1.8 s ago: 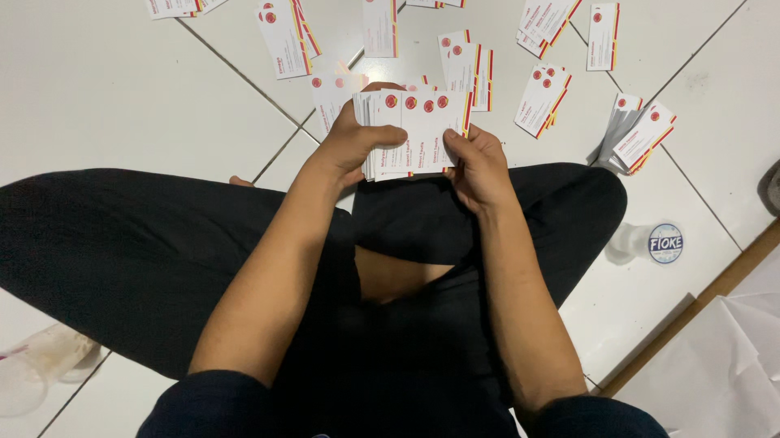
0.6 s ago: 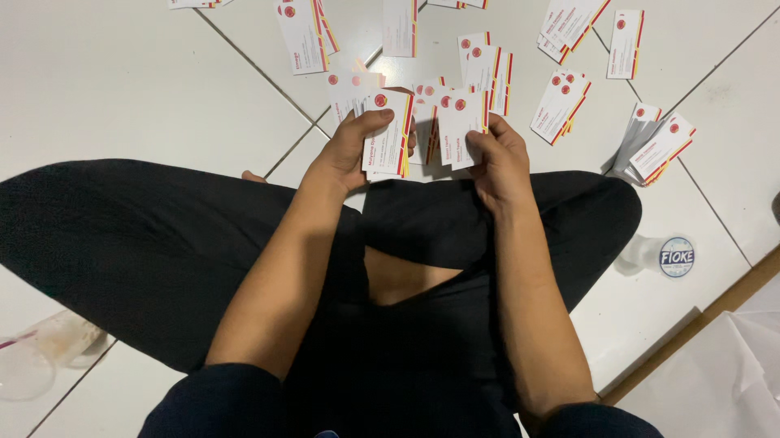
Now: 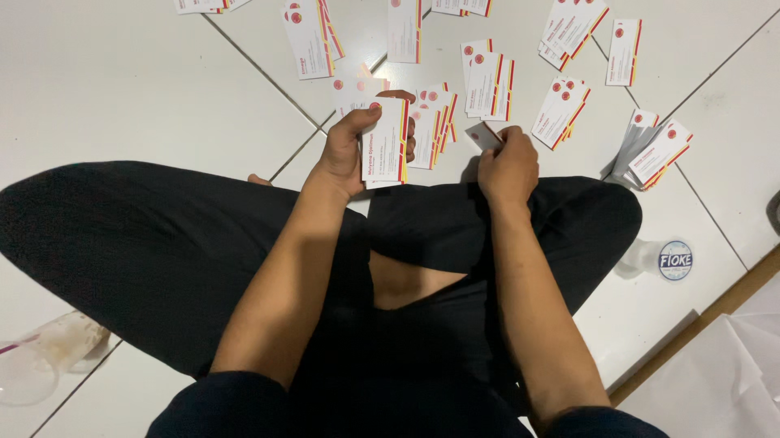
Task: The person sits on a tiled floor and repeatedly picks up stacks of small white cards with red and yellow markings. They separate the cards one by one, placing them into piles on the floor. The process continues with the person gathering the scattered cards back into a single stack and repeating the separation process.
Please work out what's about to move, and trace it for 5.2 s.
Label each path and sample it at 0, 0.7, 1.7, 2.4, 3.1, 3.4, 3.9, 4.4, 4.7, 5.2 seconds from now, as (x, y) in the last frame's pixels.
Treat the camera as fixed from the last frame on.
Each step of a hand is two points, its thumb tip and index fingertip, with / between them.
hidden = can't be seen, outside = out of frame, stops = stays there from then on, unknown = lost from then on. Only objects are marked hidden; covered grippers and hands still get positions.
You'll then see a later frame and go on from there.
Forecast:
thick stack of white business cards: (384, 142) (330, 110) (266, 64) (306, 79) (308, 84) (303, 74) (302, 79) (302, 89) stops
small bunch of white business cards: (485, 137) (493, 139) outside hidden hidden hidden hidden hidden hidden hidden
small bunch of white business cards: hidden hidden hidden hidden (343, 72) (346, 62) (354, 72) (357, 87) (369, 91) (362, 101)
left hand: (383, 113)/(411, 109) (334, 102)/(360, 76) (272, 63)/(285, 28) (312, 81)/(319, 42) (312, 85)/(326, 44) (311, 79)/(311, 30) (308, 79)/(315, 35) (323, 88)/(317, 43) (316, 100)/(314, 39) (329, 94)/(335, 59)
right hand: (495, 158)/(506, 144) (489, 156)/(506, 124) outside unknown

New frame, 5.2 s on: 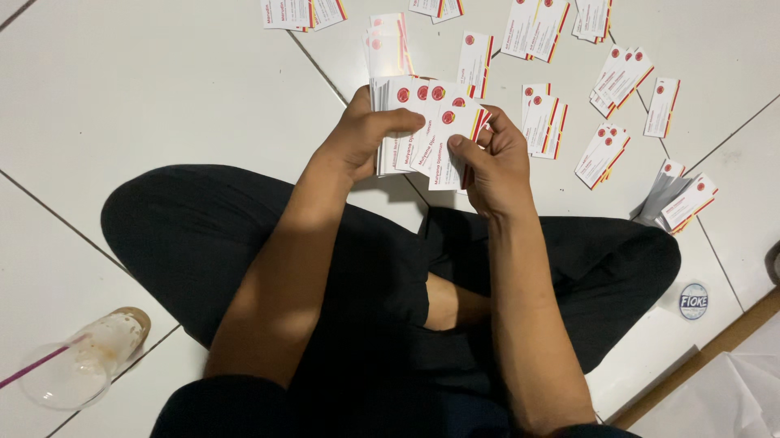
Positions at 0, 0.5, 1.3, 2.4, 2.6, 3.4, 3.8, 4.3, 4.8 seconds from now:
thick stack of white business cards: (397, 127) (397, 128) (396, 124) (377, 148) (374, 171) (302, 163) (305, 153) (321, 155) (334, 134)
small bunch of white business cards: (451, 141) (461, 135) (462, 133) (459, 149) (404, 162) (377, 176) (376, 218) (363, 190) (349, 158)
left hand: (425, 132)/(426, 98) (424, 137)/(423, 101) (413, 126)/(408, 98) (386, 149)/(388, 123) (382, 172)/(398, 132) (296, 162)/(301, 102) (302, 152)/(307, 97) (313, 155)/(340, 101) (344, 132)/(351, 83)
right hand: (451, 144)/(466, 120) (463, 139)/(468, 116) (460, 141)/(458, 110) (461, 161)/(463, 149) (420, 184)/(411, 168) (395, 205)/(375, 152) (387, 236)/(376, 216) (336, 148)/(333, 128) (321, 118)/(314, 101)

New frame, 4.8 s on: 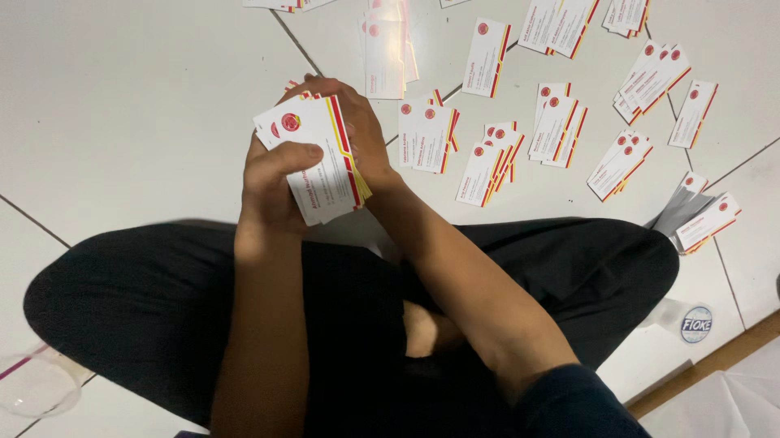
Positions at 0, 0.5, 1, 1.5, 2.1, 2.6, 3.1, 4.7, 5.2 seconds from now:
thick stack of white business cards: (312, 158) (391, 215) (398, 214) (391, 213) (389, 219) (385, 210) (387, 210) (398, 210) (449, 193)
small bunch of white business cards: (335, 160) (316, 119) stops
small bunch of white business cards: hidden hidden (439, 213) (443, 209) (436, 229) (442, 205) (442, 204) outside hidden
left hand: (321, 159)/(333, 96) (415, 228)/(411, 178) (420, 223)/(413, 174) (417, 227)/(412, 173) (422, 228)/(410, 176) (407, 218)/(404, 168) (411, 218)/(411, 172) (412, 211)/(421, 175) (456, 199)/(473, 173)
right hand: (305, 124)/(298, 102) (402, 221)/(410, 187) (429, 218)/(428, 201) (443, 217)/(445, 188) (429, 237)/(426, 203) (444, 215)/(448, 185) (450, 208)/(439, 184) outside unknown

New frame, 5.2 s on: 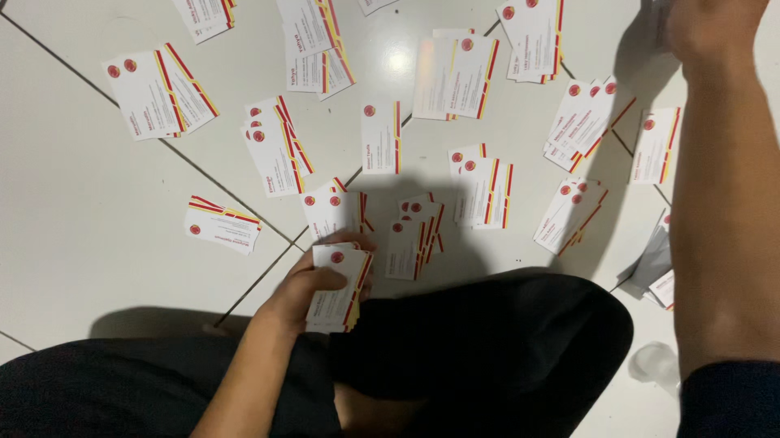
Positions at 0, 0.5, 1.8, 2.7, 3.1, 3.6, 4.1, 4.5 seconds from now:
thick stack of white business cards: (338, 287) (337, 297) (336, 350) (330, 320) (329, 324) (324, 323) (315, 313) (310, 308)
small bunch of white business cards: hidden hidden hidden (377, 330) (366, 344) (368, 345) (371, 331) (370, 323)
left hand: (340, 296)/(370, 256) (343, 305)/(364, 252) (361, 367)/(367, 328) (341, 344)/(347, 311) (354, 348)/(348, 307) (355, 344)/(345, 301) (349, 341)/(335, 298) (341, 337)/(331, 293)

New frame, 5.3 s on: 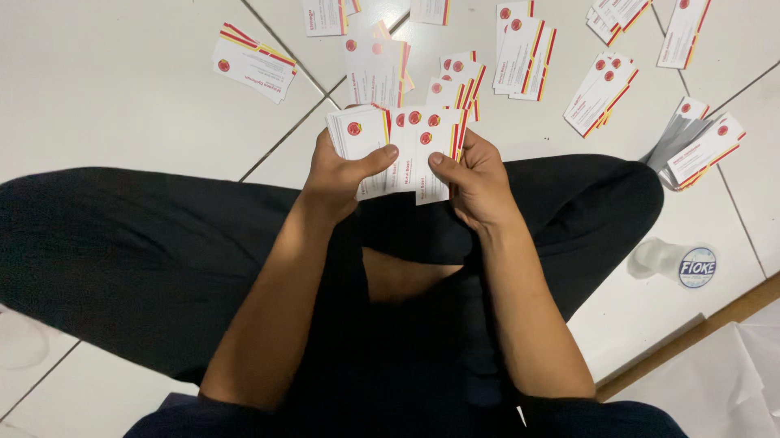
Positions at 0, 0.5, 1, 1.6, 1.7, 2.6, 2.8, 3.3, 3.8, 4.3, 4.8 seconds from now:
thick stack of white business cards: (361, 146) (368, 152) (383, 156) (378, 153) (376, 155) (368, 155) (365, 155) (361, 155) (361, 153) (365, 146) (363, 153)
small bunch of white business cards: (433, 152) (560, 63) (537, 56) stops
small bunch of white business cards: hidden hidden hidden (415, 156) (410, 169) (417, 183) (414, 185) (404, 186) (404, 179) (444, 132) outside
left hand: (403, 164)/(389, 128) (385, 152)/(394, 151) (393, 166)/(401, 135) (390, 175)/(389, 146) (391, 173)/(389, 142) (384, 164)/(385, 135) (393, 169)/(390, 137) (377, 158)/(382, 133) (390, 165)/(386, 133) (388, 162)/(383, 134) (378, 160)/(377, 134)
right hand: (428, 157)/(432, 133) (569, 79)/(568, 61) (570, 59)/(586, 63) (437, 149)/(442, 146) (437, 151)/(440, 147) (435, 149)/(431, 134) (427, 160)/(430, 141) (425, 153)/(429, 133) (428, 151)/(432, 135) (454, 132)/(454, 107) (473, 69)/(473, 18)

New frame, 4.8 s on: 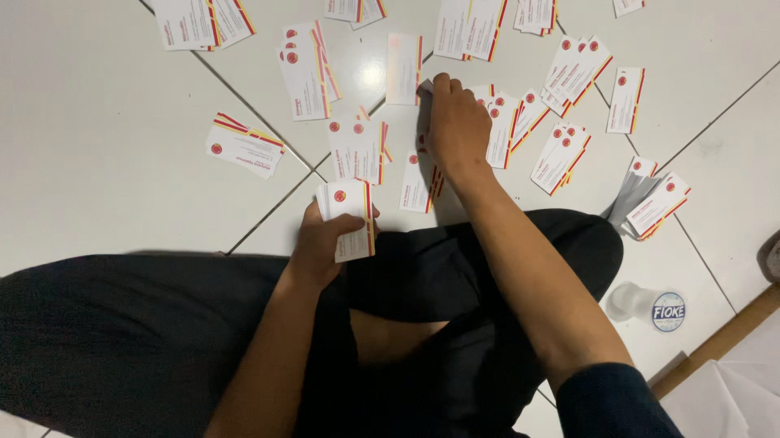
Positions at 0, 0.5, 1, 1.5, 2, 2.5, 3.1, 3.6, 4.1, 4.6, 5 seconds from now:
thick stack of white business cards: (349, 219) (350, 221) (410, 205) (366, 200) (244, 204) (212, 184) (269, 192) (291, 202) (298, 205) (290, 206) (296, 203)
small bunch of white business cards: (427, 89) (441, 196) (468, 214) (456, 196) (466, 193) (430, 198) (296, 171) stops
small bunch of white business cards: hidden hidden hidden hidden hidden hidden hidden (340, 190) (360, 191) (364, 194) (348, 195)
left hand: (363, 226)/(361, 199) (380, 237)/(374, 207) (445, 269)/(424, 162) (407, 252)/(376, 154) (245, 213)/(236, 144) (209, 191)/(197, 125) (280, 202)/(266, 141) (300, 220)/(303, 163) (313, 214)/(307, 164) (315, 210)/(299, 165) (328, 217)/(302, 162)
right hand: (447, 136)/(443, 95) (425, 210)/(430, 168) (430, 216)/(430, 173) (449, 199)/(448, 168) (485, 180)/(491, 155) (465, 185)/(461, 159) (370, 146)/(394, 113) (334, 214)/(342, 182) (351, 209)/(355, 181) (348, 207)/(354, 178) (323, 210)/(335, 192)

